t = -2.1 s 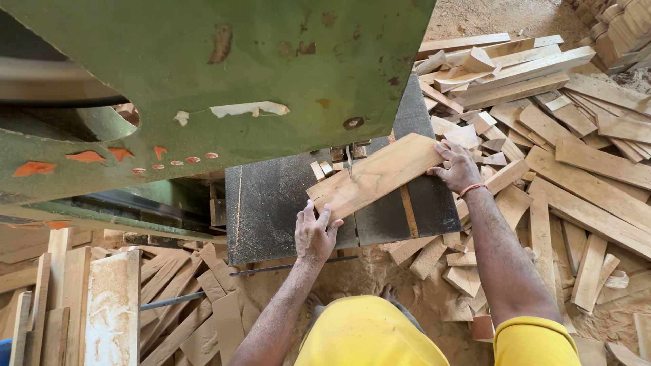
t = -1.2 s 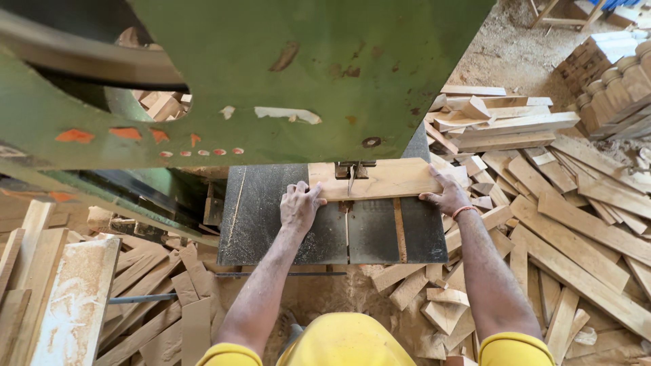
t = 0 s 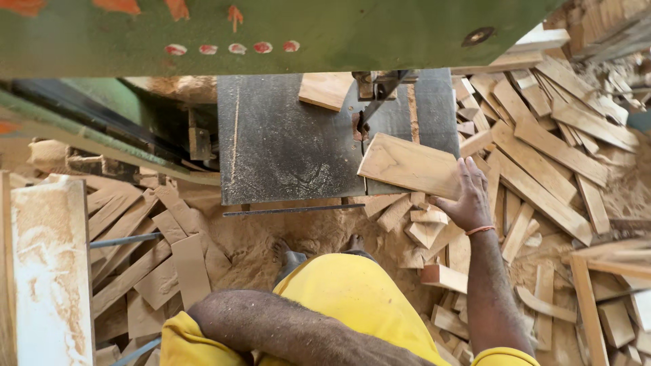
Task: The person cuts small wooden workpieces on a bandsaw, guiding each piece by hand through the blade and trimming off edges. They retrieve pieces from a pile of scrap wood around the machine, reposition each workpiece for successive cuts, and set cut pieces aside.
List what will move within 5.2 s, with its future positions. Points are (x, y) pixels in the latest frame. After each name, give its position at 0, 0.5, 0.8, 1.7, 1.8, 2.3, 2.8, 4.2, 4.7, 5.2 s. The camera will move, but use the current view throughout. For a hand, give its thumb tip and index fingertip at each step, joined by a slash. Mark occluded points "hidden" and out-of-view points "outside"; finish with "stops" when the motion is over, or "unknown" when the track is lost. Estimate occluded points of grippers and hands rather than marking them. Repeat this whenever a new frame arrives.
light wooden board: (410, 167) (402, 153) (395, 145) (388, 112) (388, 111) (386, 112) (384, 112) (402, 106) (396, 116) (395, 118)
right hand: (431, 200)/(461, 158) (427, 185)/(436, 134) (415, 171)/(416, 120) (416, 130)/(397, 87) (416, 130)/(398, 87) (414, 130)/(399, 87) (409, 133)/(400, 89) (414, 137)/(424, 97) (424, 147)/(417, 106) (419, 149)/(415, 109)

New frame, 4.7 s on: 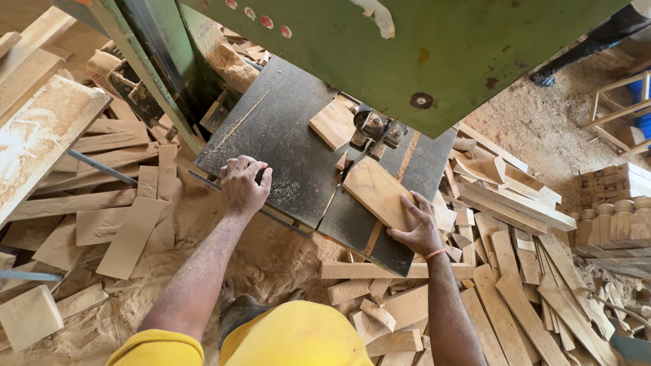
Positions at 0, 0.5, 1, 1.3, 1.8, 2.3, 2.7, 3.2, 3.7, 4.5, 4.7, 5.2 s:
light wooden board: (380, 194) (379, 195) (376, 197) (378, 197) (383, 200) (374, 206) (371, 207) (370, 206) (368, 204) (364, 213) stops
right hand: (391, 234)/(402, 196) (385, 233)/(399, 197) (374, 236)/(397, 204) (372, 233)/(398, 204) (378, 239)/(402, 208) (373, 247)/(392, 213) (370, 250)/(390, 214) (360, 245)/(387, 216) (354, 240)/(384, 217) (345, 247)/(377, 226) (340, 245)/(375, 226) (337, 242)/(373, 225)

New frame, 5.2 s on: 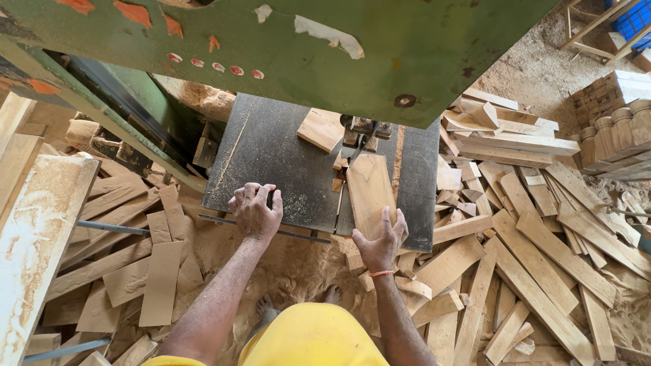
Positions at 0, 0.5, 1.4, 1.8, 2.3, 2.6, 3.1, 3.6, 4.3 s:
light wooden board: (371, 196) (372, 195) (369, 192) (370, 193) (367, 195) (366, 196) (366, 194) (365, 191) (366, 182)
right hand: (357, 232)/(387, 207) (360, 232)/(389, 205) (352, 225)/(384, 203) (353, 228)/(385, 205) (345, 228)/(379, 206) (342, 231)/(377, 209) (341, 223)/(376, 204) (340, 221)/(376, 202) (336, 210)/(375, 195)

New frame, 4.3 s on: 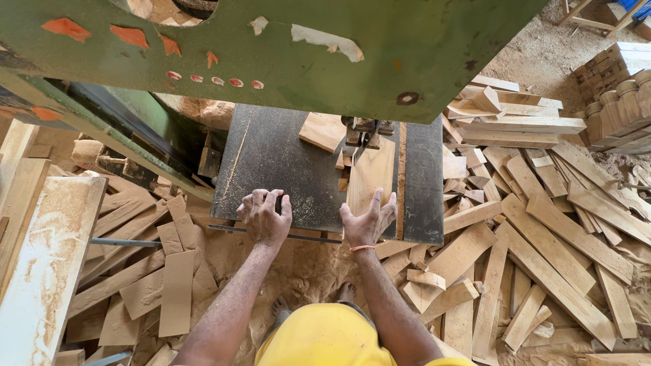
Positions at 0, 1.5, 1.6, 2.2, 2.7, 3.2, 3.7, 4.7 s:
light wooden board: (372, 177) (373, 168) (373, 167) (372, 162) (371, 160) (371, 156) (370, 161) (369, 163)
left hand: (284, 197)/(279, 193) (286, 197)/(280, 194) (286, 197)/(280, 194) (286, 198)/(280, 194) (286, 198)/(280, 194) (285, 198)/(280, 194) (287, 197)/(280, 193) (345, 204)/(342, 198)
right hand: (344, 207)/(382, 189) (344, 193)/(382, 176) (344, 193)/(382, 175) (345, 186)/(382, 169) (345, 182)/(381, 165) (346, 177)/(381, 160) (366, 188)/(392, 166) (370, 194)/(378, 176)

